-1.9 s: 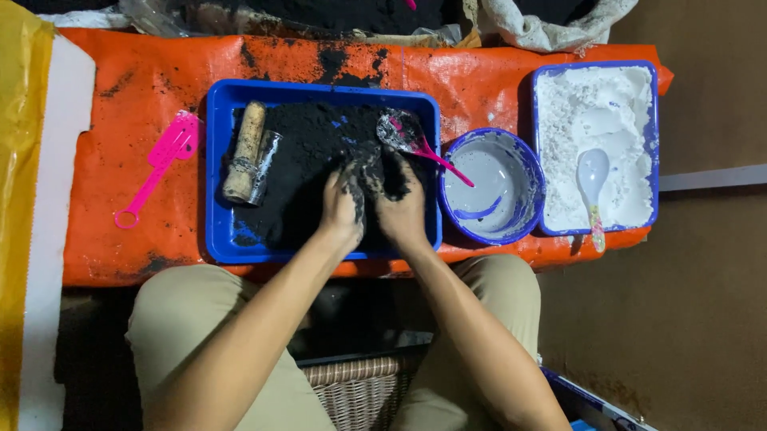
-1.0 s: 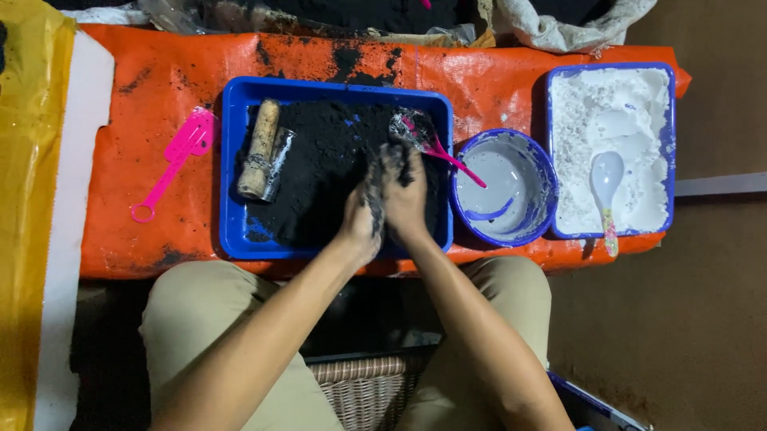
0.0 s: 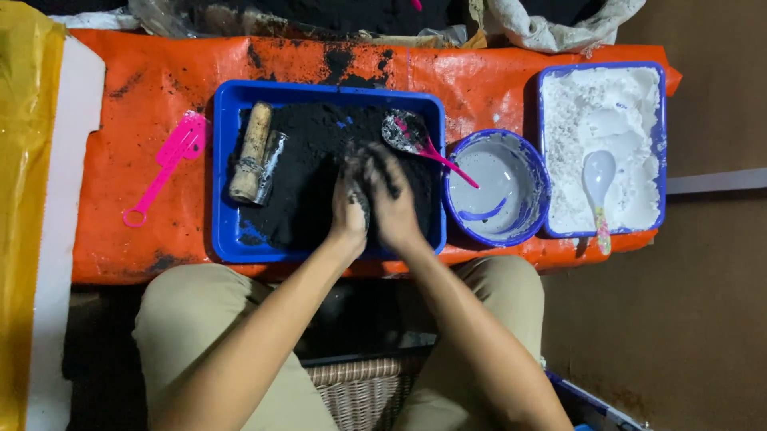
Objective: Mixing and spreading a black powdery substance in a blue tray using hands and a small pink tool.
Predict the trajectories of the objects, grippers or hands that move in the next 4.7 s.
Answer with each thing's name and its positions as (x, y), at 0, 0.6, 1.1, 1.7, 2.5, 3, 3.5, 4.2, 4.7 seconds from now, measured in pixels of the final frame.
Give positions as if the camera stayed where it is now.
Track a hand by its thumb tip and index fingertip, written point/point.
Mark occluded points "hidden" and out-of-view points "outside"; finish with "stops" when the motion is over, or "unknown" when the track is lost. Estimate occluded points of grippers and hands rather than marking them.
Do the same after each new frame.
pink plastic spoon: (422, 145) (422, 145) (422, 145) (428, 168) (316, 148) (322, 152) (285, 125) (272, 137) (253, 124)
left hand: (352, 164)/(362, 148) (358, 156)/(338, 139) (359, 158)/(356, 145) (414, 161)/(422, 154) (316, 148)/(308, 148) (312, 163)/(296, 155) (293, 126)/(291, 120) (279, 135)/(285, 129) (260, 122)/(262, 125)
right hand: (374, 168)/(369, 153) (409, 164)/(410, 169) (384, 178)/(384, 160) (389, 218)/(417, 186) (370, 163)/(373, 165) (359, 197)/(365, 188) (383, 163)/(390, 153) (373, 179)/(372, 174) (308, 190)/(321, 153)

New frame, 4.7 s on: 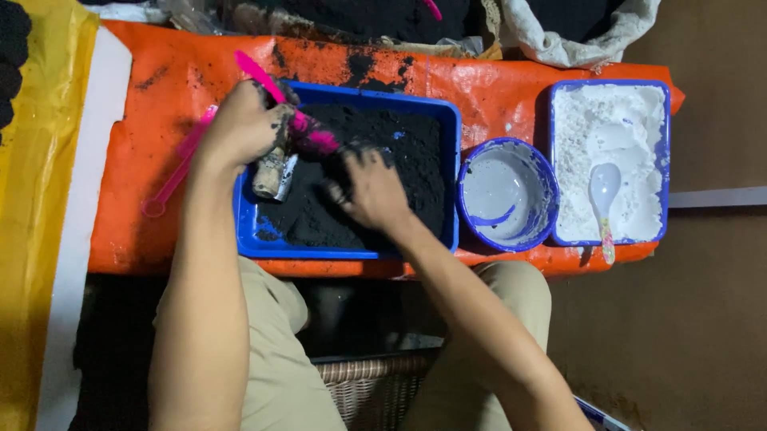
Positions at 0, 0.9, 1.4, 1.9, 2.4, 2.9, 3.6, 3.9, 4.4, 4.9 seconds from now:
pink plastic spoon: (295, 117) (325, 137) (322, 140) (323, 139) (323, 139) (324, 139) (325, 129) (328, 126) (324, 121) (321, 121)
left hand: (294, 116)/(296, 119) (323, 137)/(327, 141) (316, 137)/(320, 140) (316, 134)/(319, 135) (320, 133)/(321, 136) (320, 137)/(321, 138) (326, 143)/(315, 140) (330, 131)/(328, 135) (322, 128)/(323, 134) (319, 126)/(320, 130)
right hand: (330, 186)/(344, 150) (380, 180)/(378, 177) (365, 219)/(372, 175) (380, 192)/(380, 177) (372, 189)/(383, 154) (383, 190)/(391, 150) (399, 166)/(391, 158) (357, 207)/(394, 153) (373, 195)/(375, 164) (362, 171)/(360, 155)

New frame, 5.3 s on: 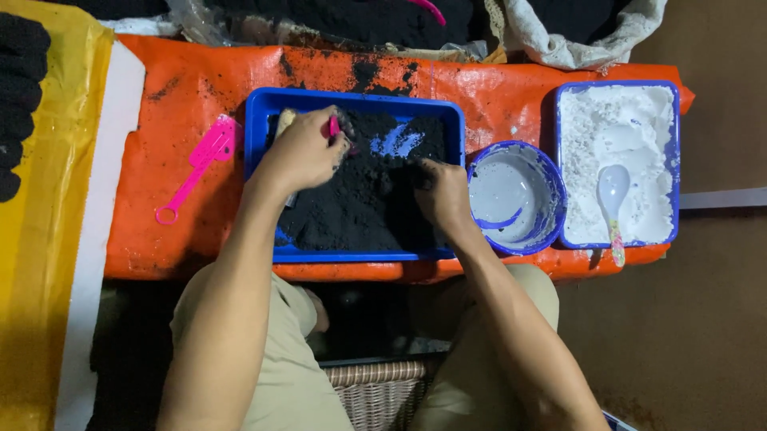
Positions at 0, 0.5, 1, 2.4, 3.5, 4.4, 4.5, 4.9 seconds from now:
pink plastic spoon: (334, 129) (350, 141) (345, 135) (331, 130) stops
right hand: (420, 187)/(416, 177) (413, 185)/(417, 176) (410, 187)/(412, 176) (388, 189)/(388, 172) (390, 197)/(385, 184) (390, 208)/(398, 169) (388, 226)/(410, 163) (378, 209)/(372, 166)

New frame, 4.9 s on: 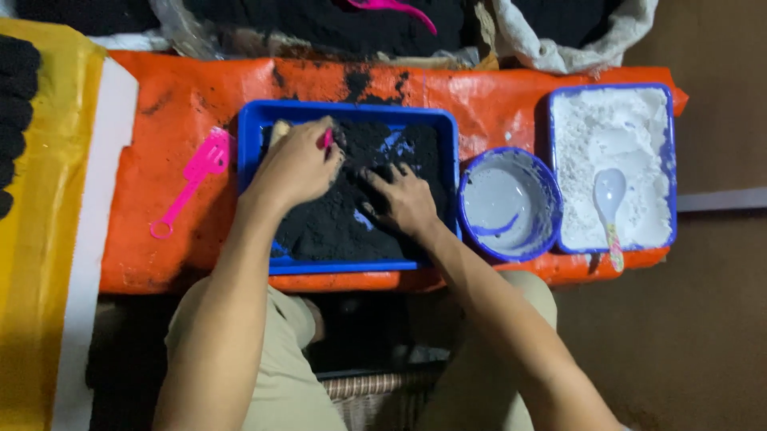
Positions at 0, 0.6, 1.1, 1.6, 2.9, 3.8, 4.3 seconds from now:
left hand: (335, 138)/(329, 115) (338, 138)/(332, 117) (339, 140)/(332, 116) (341, 140)/(337, 117) (352, 143)/(344, 120) stops
right hand: (373, 216)/(365, 173) (373, 224)/(365, 173) (378, 198)/(374, 178) (376, 204)/(373, 178) (397, 189)/(395, 173) (400, 212)/(392, 178) (372, 218)/(372, 191)

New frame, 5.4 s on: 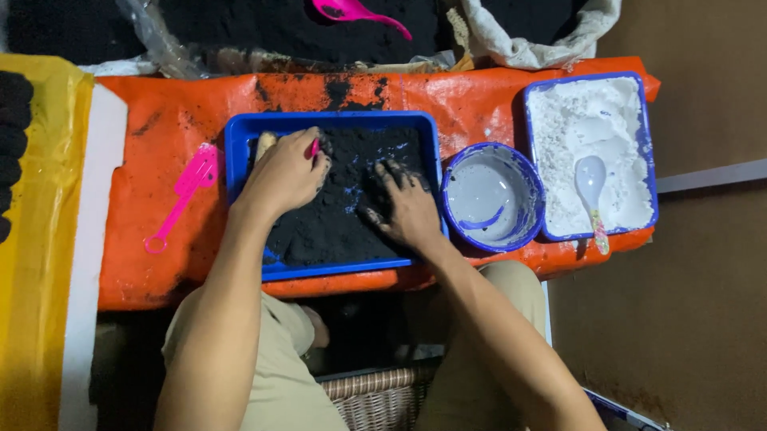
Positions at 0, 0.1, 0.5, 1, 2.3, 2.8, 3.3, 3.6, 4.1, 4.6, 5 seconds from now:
right hand: (371, 222)/(378, 167) (365, 217)/(370, 173) (372, 187)/(371, 188) (342, 196)/(386, 146) (352, 219)/(353, 200) (344, 233)/(339, 199) (365, 231)/(357, 187) (369, 199)/(366, 183) (356, 201)/(399, 162) (360, 188)/(362, 180) (360, 212)/(365, 166)

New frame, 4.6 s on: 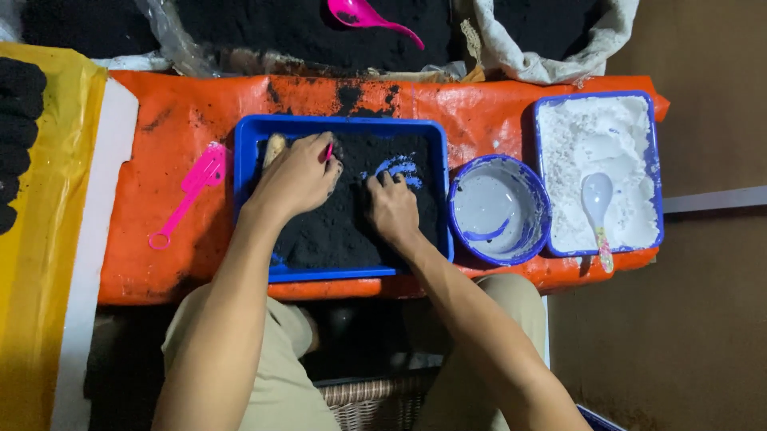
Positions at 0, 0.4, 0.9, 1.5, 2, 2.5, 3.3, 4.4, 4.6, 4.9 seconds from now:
pink plastic spoon: (328, 152) (329, 152) (328, 153) (369, 206) (375, 210) (355, 189) (343, 173) (330, 163) (334, 164) (339, 165)
left hand: (334, 153)/(331, 134) (334, 155)/(332, 133) (331, 157)/(332, 142) (385, 211)/(386, 182) (370, 217)/(372, 203) (361, 188)/(364, 171) (353, 164)/(333, 147) (343, 145)/(327, 144) stops
right hand: (367, 194)/(370, 187) (366, 218)/(374, 172) (431, 181)/(424, 149) (449, 153)/(418, 144) (421, 163)/(414, 135) (360, 219)/(369, 175) (361, 221)/(371, 181) (371, 224)/(394, 169) (364, 213)/(368, 179) (373, 195)/(373, 195)

